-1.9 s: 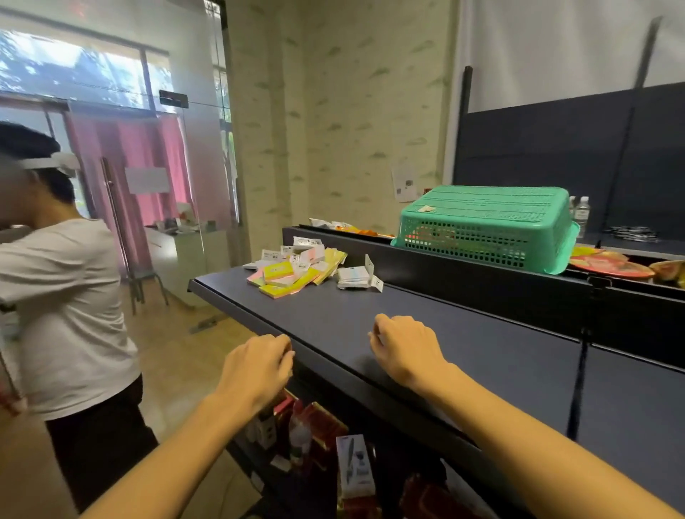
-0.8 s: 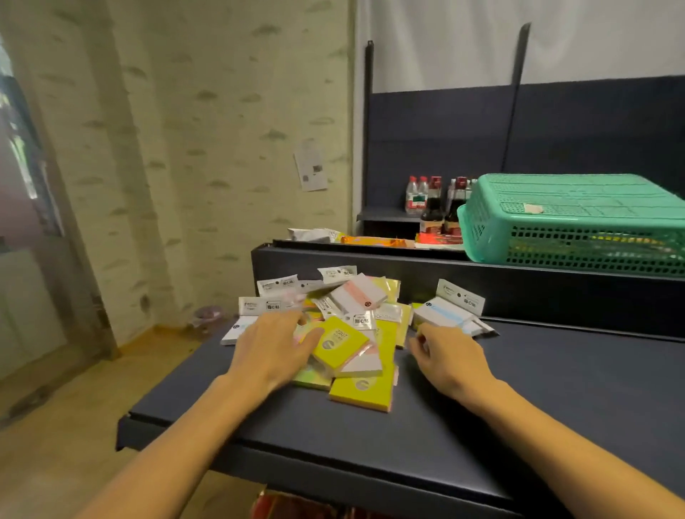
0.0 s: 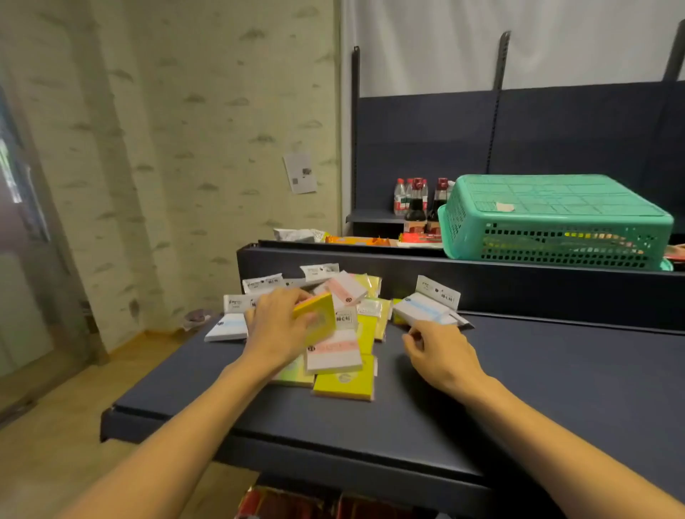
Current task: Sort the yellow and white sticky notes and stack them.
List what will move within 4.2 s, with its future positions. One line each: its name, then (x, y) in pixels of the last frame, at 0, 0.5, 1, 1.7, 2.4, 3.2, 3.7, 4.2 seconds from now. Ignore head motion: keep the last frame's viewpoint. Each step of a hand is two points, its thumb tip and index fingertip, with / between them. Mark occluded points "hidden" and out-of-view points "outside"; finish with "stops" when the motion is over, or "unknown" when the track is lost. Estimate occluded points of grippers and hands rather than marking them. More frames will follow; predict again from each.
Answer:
yellow sticky note pad: (316, 318) (284, 313) (227, 302) (240, 301) (236, 290) (341, 312) (645, 420) outside
white sticky note pack with pink stripe: (334, 350) (334, 350) (329, 349) (330, 348) (328, 335) (464, 361) outside outside
left hand: (315, 309)/(316, 303) (276, 305)/(269, 283) (228, 297)/(221, 278) (248, 295)/(243, 281) (247, 284)/(239, 270) (354, 301)/(342, 283) (579, 386)/(561, 360) outside
right hand: (406, 332)/(411, 341) (375, 329)/(380, 330) (323, 344)/(339, 313) (323, 350)/(343, 332) (329, 344)/(341, 317) (459, 349)/(483, 346) outside outside

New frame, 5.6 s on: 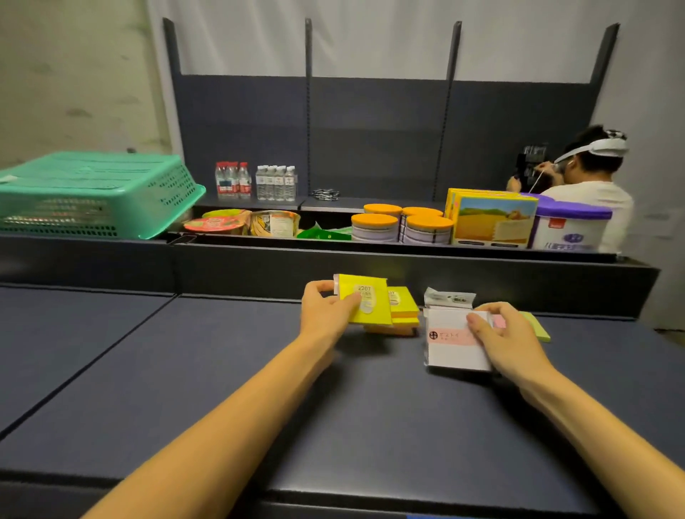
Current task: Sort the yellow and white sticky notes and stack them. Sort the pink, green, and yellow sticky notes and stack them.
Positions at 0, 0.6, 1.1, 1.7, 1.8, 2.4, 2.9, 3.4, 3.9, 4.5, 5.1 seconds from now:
yellow sticky note pad: (364, 300) (390, 296) stops
white sticky note pack with pink stripe: (458, 338) (469, 310) (460, 316) (469, 316) stops
left hand: (359, 293)/(339, 284) (370, 280)/(353, 278) (363, 291)/(353, 287) (311, 333)/(296, 324) (268, 354)/(251, 345) outside outside outside outside outside outside
right hand: (469, 314)/(473, 313) (476, 292)/(481, 279) (463, 303)/(458, 284) (393, 293)/(386, 273) (352, 304)/(346, 285) outside outside outside outside outside outside

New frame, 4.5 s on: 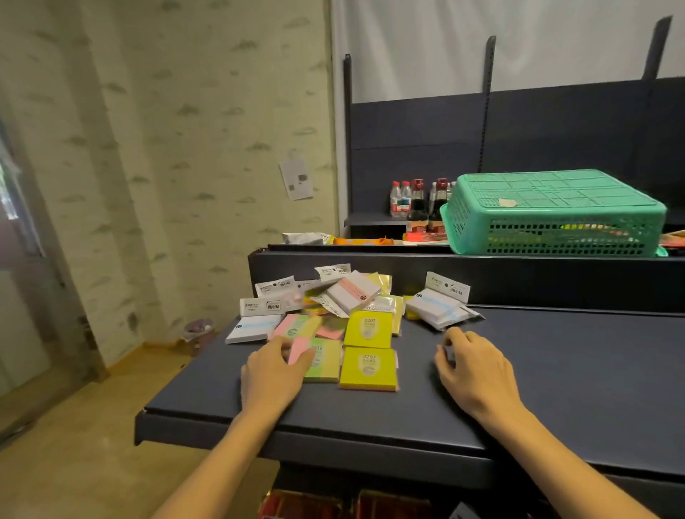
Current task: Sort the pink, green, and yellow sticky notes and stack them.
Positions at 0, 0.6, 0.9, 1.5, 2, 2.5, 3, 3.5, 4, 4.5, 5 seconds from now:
pink, green and yellow sticky note pad: (316, 358) (302, 347) (302, 346) (298, 346) (300, 347) (297, 342) (311, 320) (457, 349) outside outside outside
yellow sticky note pad: (369, 368) (369, 368) (369, 368) (367, 371) (377, 365) (367, 350) (393, 341) (585, 391) outside outside outside
left hand: (312, 346)/(296, 344) (298, 342)/(276, 330) (298, 342)/(280, 330) (292, 341)/(274, 325) (295, 342)/(277, 325) (293, 333)/(278, 315) (305, 313)/(299, 305) (444, 335)/(431, 321) outside outside outside
right hand: (436, 343)/(445, 344) (431, 345)/(441, 348) (428, 346)/(435, 347) (359, 371)/(391, 364) (369, 374)/(391, 337) (374, 340)/(390, 314) (409, 322)/(410, 325) (615, 369)/(618, 369) outside outside outside

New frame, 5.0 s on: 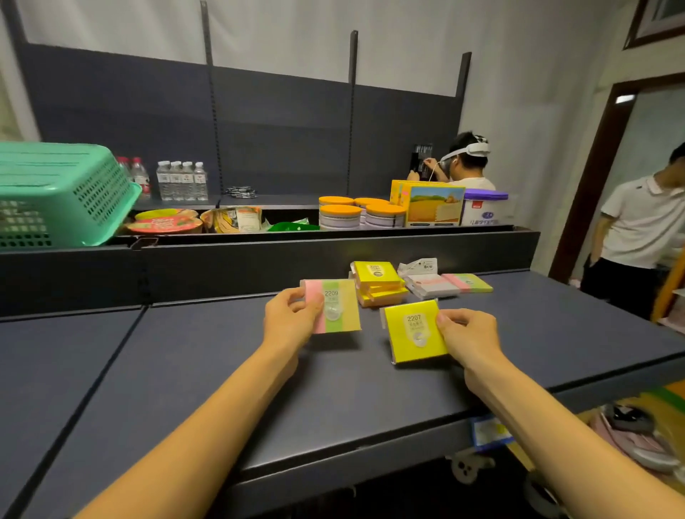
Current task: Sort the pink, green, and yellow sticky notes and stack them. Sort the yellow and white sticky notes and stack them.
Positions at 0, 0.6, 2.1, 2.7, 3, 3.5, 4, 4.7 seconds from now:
pink, green and yellow sticky note pad: (332, 306) (337, 284) (466, 258) (479, 277) (481, 277) (481, 277) hidden hidden
yellow sticky note pad: (415, 331) (398, 261) (381, 267) (381, 267) (381, 267) (381, 267) (381, 267) hidden
left hand: (318, 296)/(310, 290) (319, 280)/(306, 276) (454, 252)/(436, 250) (467, 270)/(447, 267) (463, 261)/(453, 257) (418, 301)/(407, 308) (197, 454)/(166, 477) outside
right hand: (438, 314)/(434, 314) (410, 256)/(411, 260) (519, 252)/(520, 255) (523, 249)/(518, 253) (518, 249)/(511, 251) (447, 281)/(450, 280) (294, 367)/(293, 360) outside

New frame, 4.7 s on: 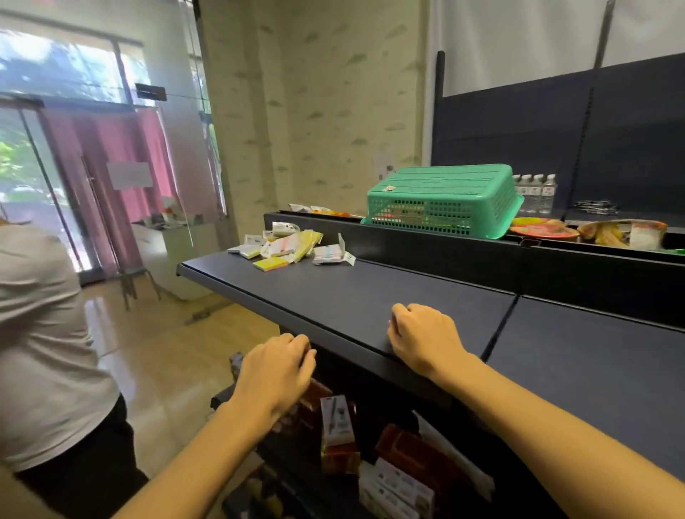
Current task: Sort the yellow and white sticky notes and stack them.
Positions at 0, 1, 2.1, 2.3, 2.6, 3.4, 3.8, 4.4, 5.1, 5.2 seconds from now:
yellow sticky note pad: (271, 263) (271, 263) (272, 268) (272, 268) (270, 272) (261, 247) (260, 242) (251, 236) (275, 259) (282, 264)
white sticky note pack with pink stripe: (283, 246) (283, 246) (283, 246) (283, 246) (283, 246) (295, 270) (297, 272) (276, 254) (306, 277) (315, 284)
left hand: (316, 346)/(307, 353) (244, 255)/(242, 260) (272, 261)/(263, 258) (273, 260)/(266, 256) (269, 263)/(263, 266) (260, 240)/(256, 245) (257, 233)/(258, 237) (248, 227)/(248, 230) (269, 245)/(273, 249) (275, 250)/(280, 255)
right hand: (390, 316)/(398, 322) (291, 258)/(300, 260) (299, 257)/(305, 264) (299, 257)/(302, 264) (299, 258)/(302, 264) (287, 260)/(298, 251) (285, 269)/(294, 257) (266, 254)/(283, 252) (307, 270)/(319, 276) (320, 276)/(327, 287)

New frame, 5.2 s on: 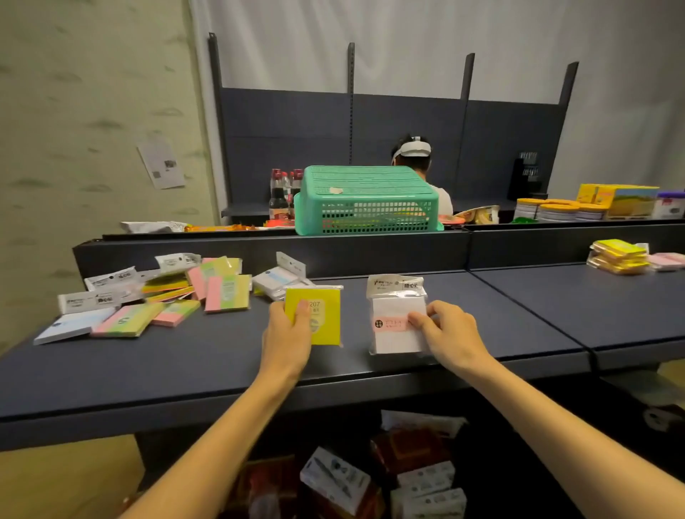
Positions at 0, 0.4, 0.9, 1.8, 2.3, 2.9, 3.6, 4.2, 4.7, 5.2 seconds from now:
yellow sticky note pad: (314, 315) (450, 313) (555, 286) (648, 266) (610, 242) (601, 240) (630, 231) (613, 237) (614, 247) (646, 242)
white sticky note pack with pink stripe: (398, 321) (569, 319) (648, 289) outside outside (657, 232) (665, 250) stops
left hand: (302, 295)/(300, 303) (442, 292)/(436, 307) (544, 269)/(541, 280) (644, 256)/(638, 262) (605, 235)/(600, 240) (593, 232)/(589, 237) (625, 223)/(618, 228) (612, 227)/(596, 234) (611, 237)/(595, 239) (640, 238)/(629, 239)
right hand: (410, 309)/(415, 318) (552, 305)/(552, 314) (640, 284)/(644, 291) outside (678, 234)/(676, 244) (644, 229)/(645, 240) (658, 243)/(659, 248) (659, 246)/(668, 244) (666, 234)/(661, 234) (683, 230)/(675, 231)

